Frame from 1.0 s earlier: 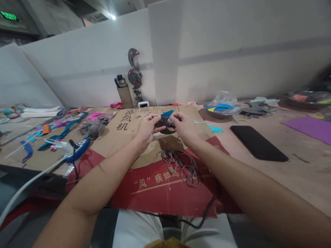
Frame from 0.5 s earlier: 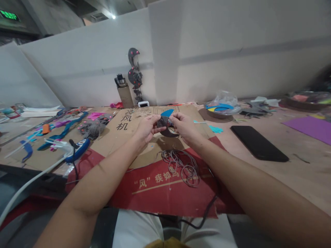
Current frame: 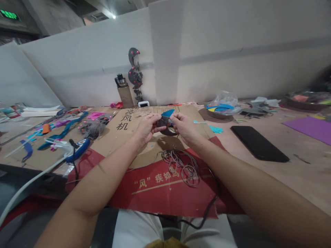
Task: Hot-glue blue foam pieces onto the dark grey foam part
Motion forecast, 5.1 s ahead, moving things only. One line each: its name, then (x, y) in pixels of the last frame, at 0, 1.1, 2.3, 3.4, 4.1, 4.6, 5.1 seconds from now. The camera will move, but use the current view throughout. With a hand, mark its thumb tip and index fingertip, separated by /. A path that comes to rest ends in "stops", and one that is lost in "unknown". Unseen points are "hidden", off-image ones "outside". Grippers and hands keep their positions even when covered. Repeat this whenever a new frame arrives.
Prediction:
dark grey foam crescent with blue tip: (166, 122) (162, 120) (163, 122) (166, 121) (168, 122) (156, 119) (155, 119)
blue hot glue gun: hidden hidden hidden hidden hidden (179, 125) (176, 118)
left hand: (161, 117)/(161, 117) (163, 118)/(164, 118) (166, 119)/(166, 119) (167, 119)/(166, 119) (168, 119)/(168, 119) (156, 116)/(156, 117) (155, 117)/(155, 118)
right hand: (168, 116)/(172, 121) (165, 119)/(161, 118) (168, 119)/(169, 122) (168, 117)/(171, 121) (171, 116)/(176, 117) (179, 128)/(184, 130) unknown

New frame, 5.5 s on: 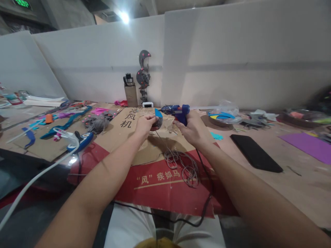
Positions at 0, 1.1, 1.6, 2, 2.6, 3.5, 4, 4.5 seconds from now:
dark grey foam crescent with blue tip: (158, 119) (158, 119) (157, 118) (157, 118) (157, 117) (171, 118) stops
blue hot glue gun: (180, 112) (176, 117) (176, 116) (176, 116) (183, 118) hidden hidden hidden
left hand: (160, 117)/(160, 118) (159, 118)/(159, 119) (158, 116)/(157, 118) (157, 115)/(156, 117) (157, 115)/(156, 116) (170, 119)/(170, 119) stops
right hand: (174, 120)/(174, 115) (173, 125)/(171, 117) (174, 124)/(173, 120) (175, 124)/(174, 120) (177, 124)/(178, 122) (171, 121)/(172, 124) stops

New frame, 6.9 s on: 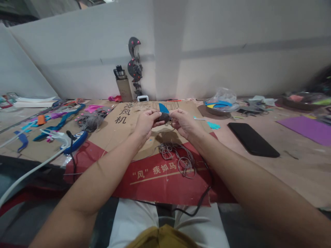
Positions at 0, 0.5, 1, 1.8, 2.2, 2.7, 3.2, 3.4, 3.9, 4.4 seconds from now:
dark grey foam crescent with blue tip: (164, 115) (164, 116) (164, 118) (163, 114) (161, 113) (158, 112) (155, 109) (165, 113) stops
left hand: (161, 113)/(161, 113) (160, 114)/(160, 113) (162, 115)/(162, 114) (166, 115)/(163, 113) (162, 111)/(160, 114) (155, 110)/(154, 112) (153, 109)/(151, 109) (162, 112)/(160, 112) (163, 112)/(161, 111) (161, 110)/(160, 110)
right hand: (169, 115)/(174, 115) (167, 115)/(175, 116) (169, 116)/(176, 117) (165, 113)/(163, 112) (164, 116)/(158, 115) (165, 115)/(161, 118) (170, 114)/(170, 115) (162, 118)/(164, 117) (166, 115)/(169, 117) (168, 111)/(168, 113)

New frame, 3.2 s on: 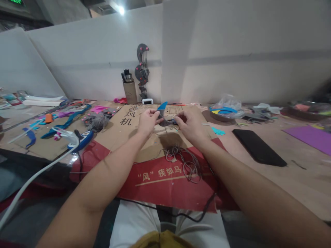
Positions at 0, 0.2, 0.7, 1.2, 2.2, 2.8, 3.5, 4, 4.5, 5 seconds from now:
dark grey foam crescent with blue tip: (161, 112) (171, 117) stops
left hand: (159, 112)/(158, 112) (168, 116)/(167, 115) (170, 115)/(168, 114) (168, 113)/(166, 113) (168, 112)/(166, 113) (168, 113)/(167, 114) (167, 113)/(168, 115) (166, 114)/(169, 115) (167, 113)/(166, 114) (174, 120)/(168, 114)
right hand: (176, 117)/(176, 119) (169, 121)/(170, 120) (173, 119)/(175, 121) (175, 115)/(175, 117) (171, 118)/(171, 120) (178, 113)/(178, 113) (176, 112)/(178, 117) (173, 113)/(177, 117) stops

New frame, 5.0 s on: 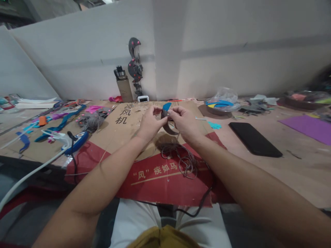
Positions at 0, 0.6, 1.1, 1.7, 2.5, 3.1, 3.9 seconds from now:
left hand: (169, 116)/(162, 111) (166, 114)/(165, 114) (166, 116)/(166, 116) (165, 116)/(165, 114) (164, 113)/(163, 113) stops

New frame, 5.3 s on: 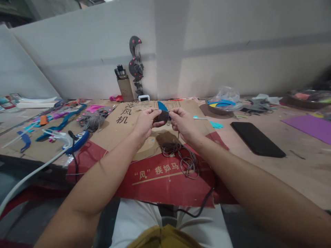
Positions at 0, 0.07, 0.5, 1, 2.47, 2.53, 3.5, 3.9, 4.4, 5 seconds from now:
dark grey foam crescent with blue tip: (163, 114) (163, 114) (158, 111) (150, 107) (147, 105) (147, 105) (147, 106) (154, 110) (160, 107) (161, 110)
blue hot glue gun: hidden hidden hidden (181, 119) (173, 106) (173, 106) (177, 105) (182, 112) (176, 116) hidden
left hand: (161, 111)/(161, 112) (161, 110)/(160, 112) (157, 108)/(156, 109) (150, 103)/(147, 106) (145, 103)/(144, 105) (146, 103)/(144, 105) (146, 102)/(143, 105) (153, 105)/(150, 108) (159, 106)/(157, 108) (161, 107)/(159, 109)
right hand: (168, 112)/(171, 113) (168, 112)/(171, 113) (167, 113)/(169, 119) (178, 120)/(185, 123) (168, 117)/(165, 114) (168, 118)/(166, 114) (171, 117)/(169, 114) (177, 119)/(179, 119) (173, 110)/(179, 114) (169, 109)/(171, 111)

